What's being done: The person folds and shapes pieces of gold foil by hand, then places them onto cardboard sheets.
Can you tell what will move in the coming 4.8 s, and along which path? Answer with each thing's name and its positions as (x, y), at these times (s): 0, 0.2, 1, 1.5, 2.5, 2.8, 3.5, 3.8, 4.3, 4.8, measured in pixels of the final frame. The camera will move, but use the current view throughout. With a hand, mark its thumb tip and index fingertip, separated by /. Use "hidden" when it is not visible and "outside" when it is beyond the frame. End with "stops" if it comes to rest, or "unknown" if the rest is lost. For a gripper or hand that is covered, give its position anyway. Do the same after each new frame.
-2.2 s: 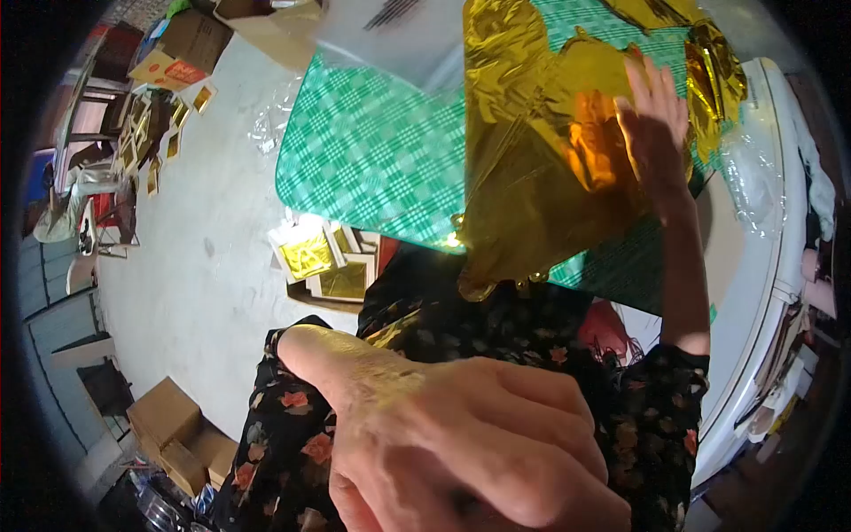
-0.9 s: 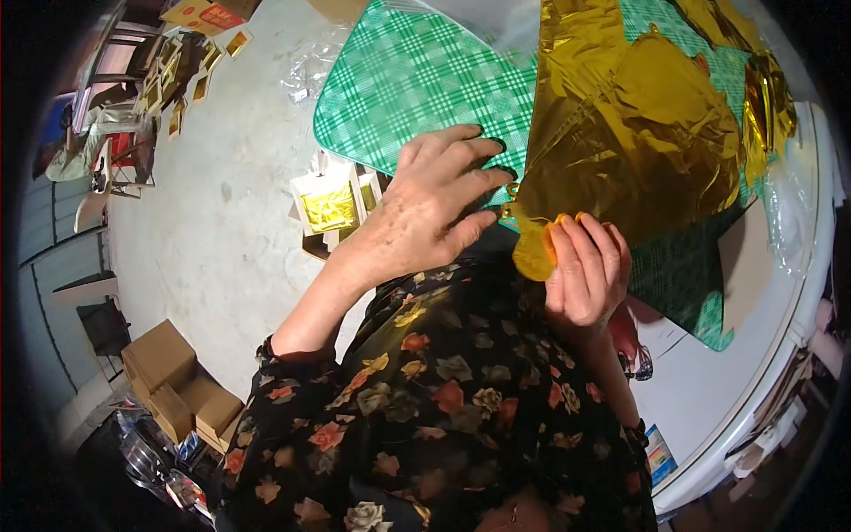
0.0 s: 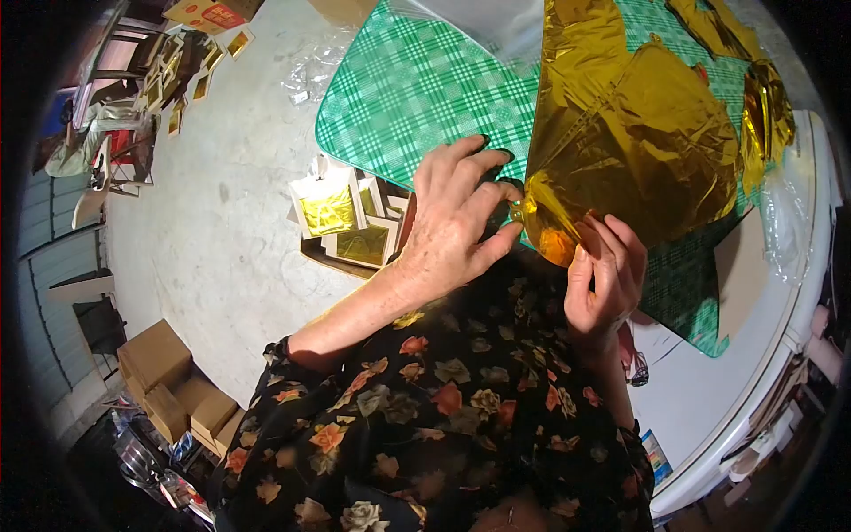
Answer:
gold foil balloon: (612, 140) (612, 141) (616, 138) (616, 142) (630, 138) (636, 147) (634, 152) (637, 152) (635, 150) (634, 158)
left hand: (511, 227)/(516, 195) (510, 226)/(515, 198) (507, 225)/(514, 206) (473, 201)/(499, 189) (485, 176)/(510, 162) (587, 133)/(606, 105) (650, 144)/(666, 112) stops
right hand: (584, 244)/(587, 222) (580, 245)/(585, 223) (576, 252)/(578, 233) (576, 256)/(572, 238) (569, 270)/(571, 252) (570, 274)/(570, 255) (570, 272)/(572, 258) (567, 271)/(572, 260) (575, 294)/(574, 272) (647, 104)/(656, 66)

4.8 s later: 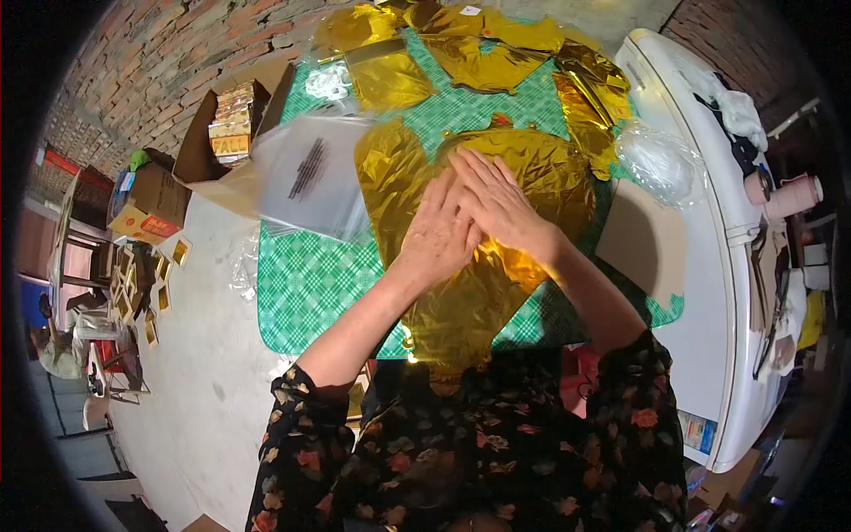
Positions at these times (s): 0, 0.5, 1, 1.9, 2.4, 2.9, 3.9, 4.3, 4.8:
left hand: (479, 224)/(479, 186) (480, 225)/(478, 192) (479, 223)/(473, 187) (499, 176)/(483, 137) (502, 184)/(488, 146) (505, 186)/(495, 150) (509, 187)/(493, 150) (502, 187)/(493, 148) (494, 184)/(477, 147)
right hand: (455, 201)/(453, 159) (500, 156)/(512, 121) (481, 179)/(479, 145) (486, 175)/(481, 143) (563, 151)/(572, 133) (558, 138)/(564, 136) (534, 169)/(528, 153) (524, 192)/(518, 161) (519, 193)/(511, 166)

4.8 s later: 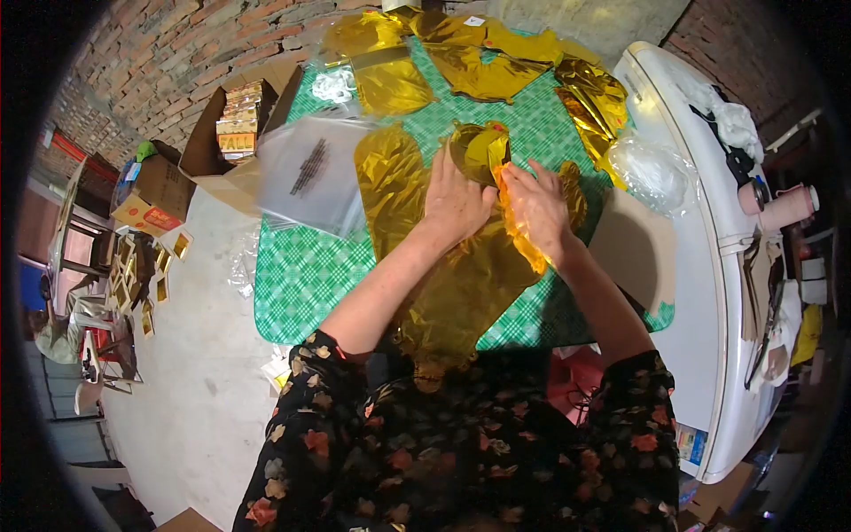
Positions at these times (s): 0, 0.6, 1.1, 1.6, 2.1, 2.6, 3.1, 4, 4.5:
left hand: (487, 189)/(473, 153) (498, 174)/(512, 150) stops
right hand: (512, 198)/(505, 172) (512, 198)/(508, 176) (511, 195)/(506, 172) (513, 206)/(513, 195) (570, 186)/(578, 175) (571, 187)/(577, 178) (563, 165)/(568, 172) (517, 237)/(520, 200) (509, 236)/(514, 195)

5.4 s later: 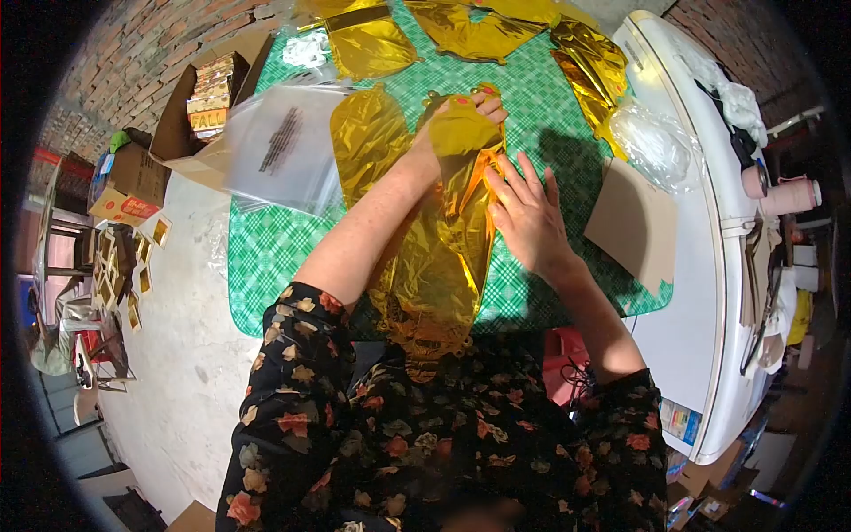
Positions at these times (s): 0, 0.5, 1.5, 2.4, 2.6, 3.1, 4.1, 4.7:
gold foil balloon: (439, 229) (437, 228) (432, 230) (430, 233) (430, 235) (426, 229) (422, 233) (432, 230)
left hand: (485, 138)/(502, 112) (485, 133)/(503, 108) (480, 189)/(490, 150) (479, 188)/(489, 149) (472, 192)/(488, 153) (461, 177)/(469, 135) (351, 197)/(360, 184) (386, 128)/(402, 113)
right hand: (492, 209)/(492, 173) (490, 210)/(493, 174) (492, 209)/(491, 172) (485, 294)/(481, 253) (456, 193)/(476, 144) (450, 166)/(468, 126) (428, 184)/(447, 141) unknown

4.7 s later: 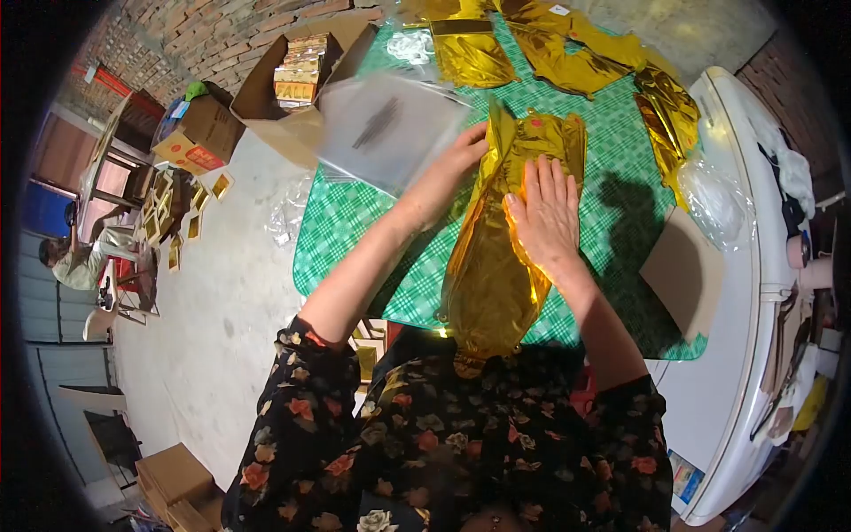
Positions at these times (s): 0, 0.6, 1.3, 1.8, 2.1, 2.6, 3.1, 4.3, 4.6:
left hand: (492, 135)/(502, 125) (517, 156)/(510, 117) (506, 189)/(513, 152) (518, 189)/(533, 155) (519, 192)/(534, 158) unknown

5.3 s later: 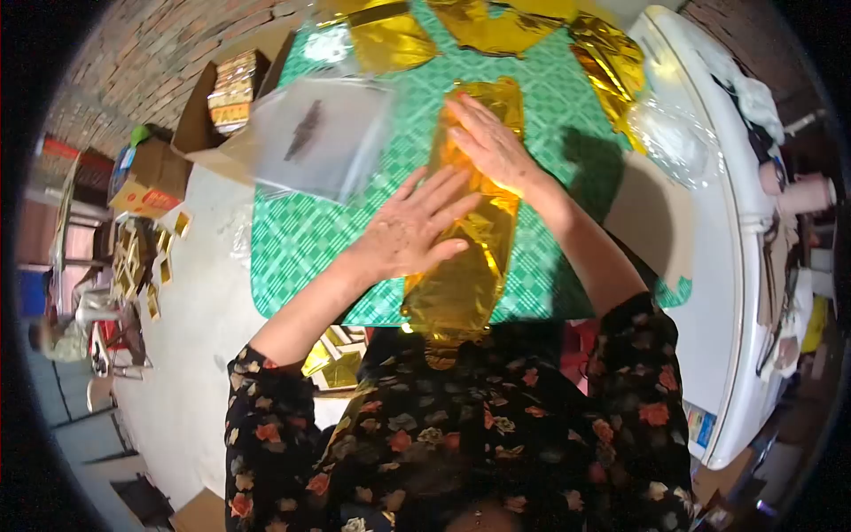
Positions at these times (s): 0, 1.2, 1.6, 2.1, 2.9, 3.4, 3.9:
beige cardboard sheet: (653, 213) (660, 212) (661, 218) (653, 214) (646, 228) (592, 160) (506, 61)
left hand: (464, 244)/(478, 193) (460, 236)/(461, 172) (451, 207)/(451, 153) (567, 235)/(569, 217) (628, 179)/(618, 199) (536, 120)/(540, 135) (426, 54)/(420, 60)
right hand: (451, 132)/(450, 98) (645, 258)/(651, 249) (628, 298)/(649, 273) (632, 263)/(639, 259) (634, 279)/(640, 271) (638, 209)/(656, 187) (569, 91)/(565, 87)

